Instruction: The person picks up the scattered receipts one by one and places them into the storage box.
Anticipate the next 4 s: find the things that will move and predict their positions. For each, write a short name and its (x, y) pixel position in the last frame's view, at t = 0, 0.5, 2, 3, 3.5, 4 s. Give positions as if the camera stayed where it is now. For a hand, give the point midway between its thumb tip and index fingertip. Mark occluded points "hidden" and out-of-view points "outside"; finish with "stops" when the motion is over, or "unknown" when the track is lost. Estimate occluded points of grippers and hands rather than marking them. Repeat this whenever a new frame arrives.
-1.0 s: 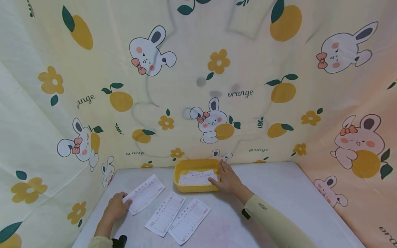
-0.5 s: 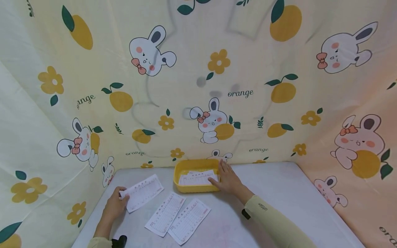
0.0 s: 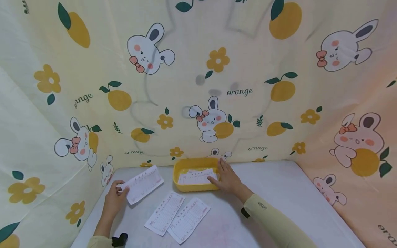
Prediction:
white paper receipt: (142, 185) (147, 179) (174, 172) (186, 168) (192, 169) (195, 171)
left hand: (130, 186) (133, 180) (161, 170) (175, 166) (180, 166) (185, 167)

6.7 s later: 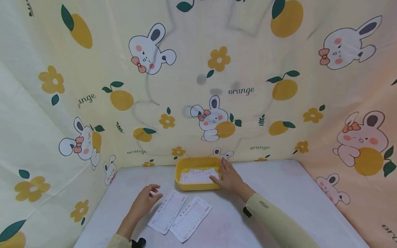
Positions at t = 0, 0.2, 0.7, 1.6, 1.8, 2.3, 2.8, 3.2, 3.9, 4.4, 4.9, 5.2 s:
white paper receipt: (167, 211) (167, 211) (167, 211) (169, 211) (168, 210) (167, 210) (166, 209) (167, 207) (165, 200) (164, 193) (168, 185) (172, 181)
left hand: (164, 191) (164, 194) (164, 205) (163, 215) (161, 216) (161, 214) (158, 210) (156, 206) (152, 197) (152, 191) (156, 183) (160, 179)

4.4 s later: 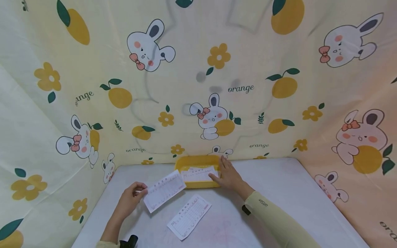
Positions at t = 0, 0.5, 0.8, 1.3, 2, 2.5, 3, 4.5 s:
white paper receipt: (164, 192) (167, 183) (171, 179) (179, 172) (187, 165) (192, 162) (195, 165) (197, 171)
left hand: (151, 189) (155, 181) (159, 178) (166, 170) (175, 162) (180, 159) (184, 162) (188, 168)

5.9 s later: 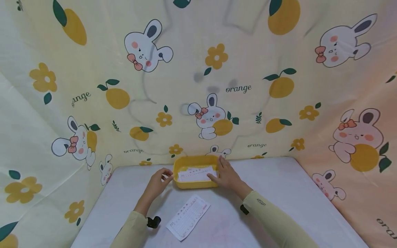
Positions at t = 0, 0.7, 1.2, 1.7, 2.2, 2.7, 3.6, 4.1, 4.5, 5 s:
white paper receipt: (188, 218) (188, 218) (188, 218) (188, 218) (188, 218) (188, 218) (186, 213) (185, 210) (186, 209) (188, 212)
left hand: (176, 176) (176, 183) (177, 190) (175, 197) (176, 207) (180, 215) (179, 216) (176, 215) stops

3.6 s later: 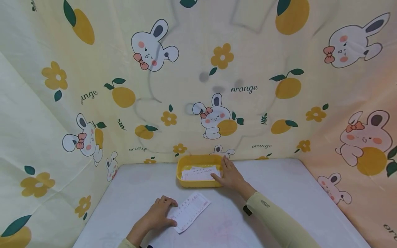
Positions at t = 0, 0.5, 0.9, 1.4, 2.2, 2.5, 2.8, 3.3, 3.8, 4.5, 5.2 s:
white paper receipt: (189, 212) (188, 208) (189, 208) (191, 210) (191, 212) (191, 211) (188, 205) (183, 193) (181, 183) (183, 171) (190, 167)
left hand: (182, 214) (179, 213) (178, 213) (178, 214) (177, 211) (176, 207) (174, 201) (169, 190) (167, 182) (169, 172) (178, 167)

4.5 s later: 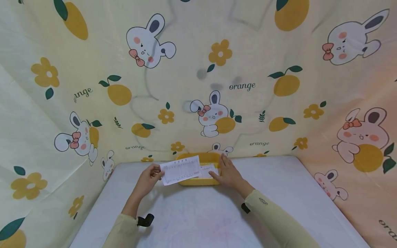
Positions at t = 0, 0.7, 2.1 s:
white paper receipt: (181, 170) (188, 166) (196, 168)
left hand: (167, 171) (176, 166) (186, 166)

